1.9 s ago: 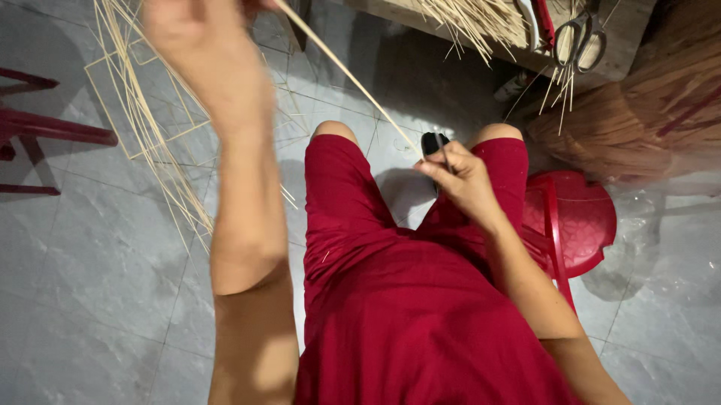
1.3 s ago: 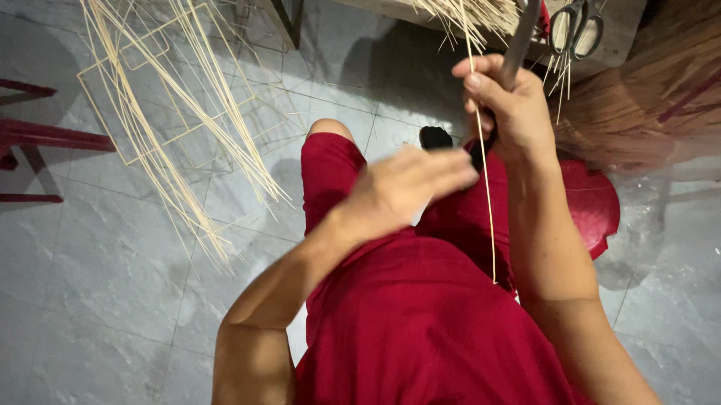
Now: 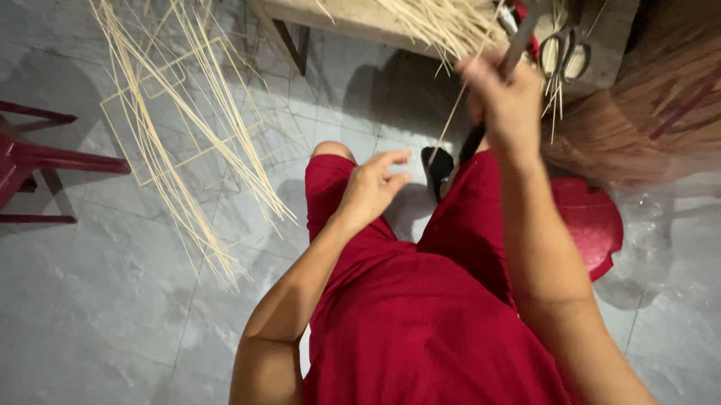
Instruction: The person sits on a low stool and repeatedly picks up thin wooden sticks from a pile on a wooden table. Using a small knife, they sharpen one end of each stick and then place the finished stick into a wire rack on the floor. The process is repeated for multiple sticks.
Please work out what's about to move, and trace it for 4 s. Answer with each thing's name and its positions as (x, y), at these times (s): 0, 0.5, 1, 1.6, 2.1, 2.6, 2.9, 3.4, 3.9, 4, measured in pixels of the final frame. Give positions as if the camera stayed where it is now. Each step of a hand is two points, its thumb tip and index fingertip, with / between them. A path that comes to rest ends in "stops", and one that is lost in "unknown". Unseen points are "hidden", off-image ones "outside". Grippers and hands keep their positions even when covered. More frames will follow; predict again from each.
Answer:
small black-handled knife: (504, 73) (421, 174) (475, 161) (452, 177) (445, 186) (442, 186) (442, 186) (441, 188) stops
thin bamboo stick: (467, 81) (383, 60) (413, 128) (426, 152) (418, 159) (415, 159) (414, 160) (417, 144) stops
left hand: (409, 169)/(410, 147) (385, 44)/(395, 20) (416, 143)/(419, 106) (425, 157)/(428, 132) (421, 149)/(417, 133) (420, 149)/(415, 132) (419, 150)/(414, 133) (416, 148)/(413, 131) (412, 149)/(412, 132) (410, 151)/(412, 133)
right hand: (468, 65)/(465, 73) (402, 175)/(399, 174) (490, 159)/(466, 108) (463, 174)/(449, 119) (453, 180)/(441, 126) (450, 182)/(439, 128) (450, 182)/(438, 128) (448, 181)/(433, 131) (445, 183)/(431, 137) (444, 182)/(429, 139)

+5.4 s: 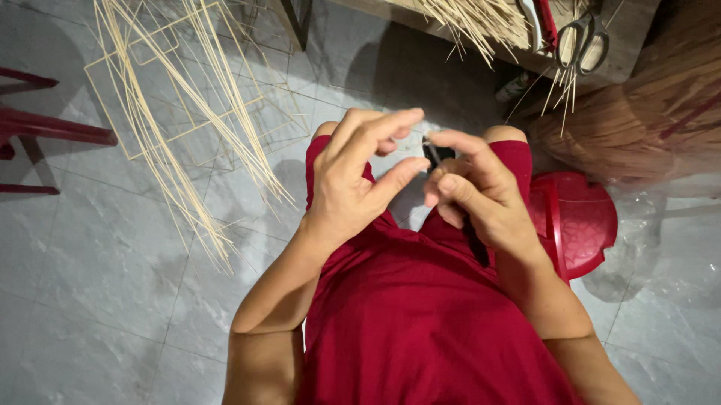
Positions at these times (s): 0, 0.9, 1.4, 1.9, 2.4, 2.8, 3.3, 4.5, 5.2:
small black-handled knife: (455, 200) (404, 205) (381, 207) (422, 157) (490, 123) (446, 157) (444, 151) (454, 151) (583, 111)
thin bamboo stick: (426, 144) (356, 180) (353, 185) (380, 186) (365, 168) (409, 164) (461, 83) (458, 70) (382, 97)
left hand: (417, 158)/(412, 124) (134, 154)/(198, 155) (331, 229)/(350, 232) (347, 239)/(368, 250) (339, 232)/(359, 232) (374, 216)/(392, 210) (413, 161)/(420, 155) (417, 150)/(418, 148) (371, 144)/(374, 137)
right hand: (449, 178)/(436, 138) (403, 175)/(394, 144) (364, 212)/(364, 174) (413, 166)/(404, 128) (486, 99)/(484, 61) (441, 145)/(420, 111) (419, 147)/(419, 134) (425, 135)/(425, 134) (583, 67)/(584, 65)

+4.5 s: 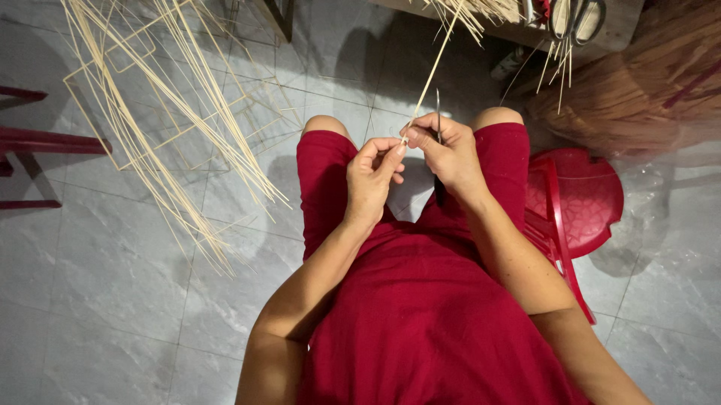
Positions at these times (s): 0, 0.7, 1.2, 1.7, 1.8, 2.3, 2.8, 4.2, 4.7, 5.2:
small black-handled knife: (439, 146) (571, 94) (647, 44) (599, 43) (568, 66) (438, 165) (425, 198) (429, 196) (417, 199) (428, 187)
thin bamboo stick: (437, 62) (363, 95) (368, 108) (385, 86) (381, 87) (414, 128) (431, 147) (422, 158) (397, 176) (397, 185)
split-off bamboo sliver: hidden (530, 59) (569, 48) (540, 48) stops
left hand: (402, 148)/(403, 144) (355, 144)/(358, 136) (350, 158)/(356, 152) (358, 161)/(366, 157) (357, 159)/(365, 155) (365, 193)/(374, 187) (377, 201)/(385, 207) (355, 228)/(365, 234) (371, 203)/(382, 214) (364, 220)/(370, 232)
right hand: (409, 132)/(409, 130) (568, 49)/(569, 47) outside/(617, 8) outside outside (422, 151)/(405, 118) (409, 195)/(397, 175) (414, 193)/(400, 172) (401, 198)/(387, 180) (415, 184)/(404, 176)

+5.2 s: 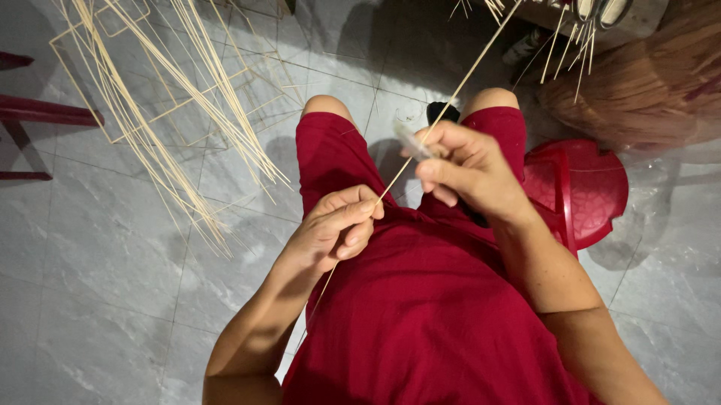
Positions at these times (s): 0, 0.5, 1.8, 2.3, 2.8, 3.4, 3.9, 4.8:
small black-handled knife: (437, 169) (435, 175) (439, 172) (433, 169) (418, 174) (430, 158) (418, 172) (442, 150)
thin bamboo stick: (403, 166) (398, 155) (395, 151) (393, 169) (391, 163) (385, 173) stops
left hand: (368, 203)/(373, 215) (361, 197)/(370, 205) (358, 198)/(371, 206) (363, 201)/(373, 212) (362, 194)/(374, 205) (367, 186)/(378, 200) (365, 185)/(375, 198) (358, 199)/(366, 213)
right hand: (423, 165)/(412, 156) (420, 174)/(404, 141) (425, 165)/(406, 126) (415, 158)/(403, 146) (402, 175)/(387, 154) (416, 151)/(400, 139) (402, 171)/(389, 151) (427, 141)/(415, 127)

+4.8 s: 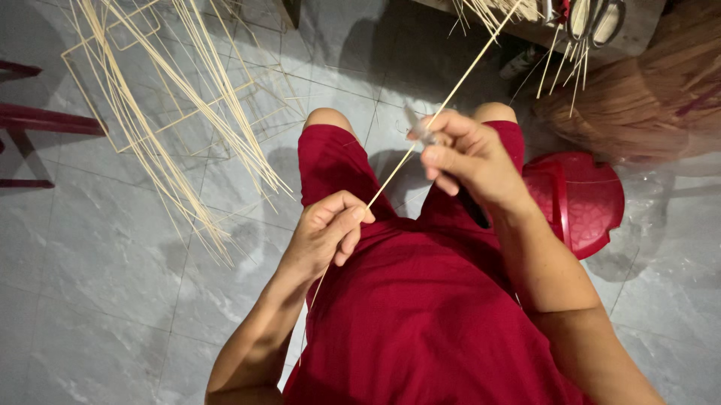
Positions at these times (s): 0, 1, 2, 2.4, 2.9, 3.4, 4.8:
small black-handled knife: (442, 160) (421, 183) (480, 98) (411, 169) (410, 156) (469, 109) (464, 130)
thin bamboo stick: (389, 180) (368, 176) (362, 161) (378, 146) (385, 143) (385, 146) (239, 157)
left hand: (359, 207)/(367, 220) (349, 201)/(358, 204) (323, 214)/(331, 214) (369, 169)/(377, 163) (364, 174)/(370, 174) (362, 181)/(368, 181) (267, 182)/(275, 178)
right hand: (427, 151)/(415, 137) (403, 172)/(383, 134) (465, 62)/(458, 52) (392, 156)/(373, 133) (391, 149)/(381, 141) (453, 80)/(444, 61) (451, 100)/(444, 91)

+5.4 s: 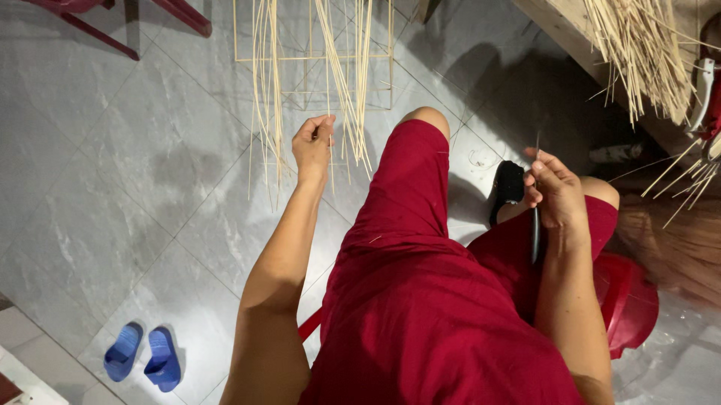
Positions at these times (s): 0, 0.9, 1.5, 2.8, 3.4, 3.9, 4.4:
small black-handled knife: (536, 194) (536, 170) (531, 156) (542, 163) (564, 213) (490, 212) (532, 211)
flat bamboo stick: hidden hidden hidden outside (576, 132) (445, 102) (468, 116)
left hand: (331, 118)/(333, 119) (436, 79)/(439, 66) (621, 7)/(634, 0) outside (562, 169)/(603, 161) (449, 137)/(457, 129) (461, 131)/(474, 116)
right hand: (538, 162)/(530, 153) (546, 125)/(532, 122) (541, 113)/(523, 112) (564, 116)/(542, 114) (545, 200)/(532, 203) (472, 196)/(461, 205) (540, 190)/(505, 179)

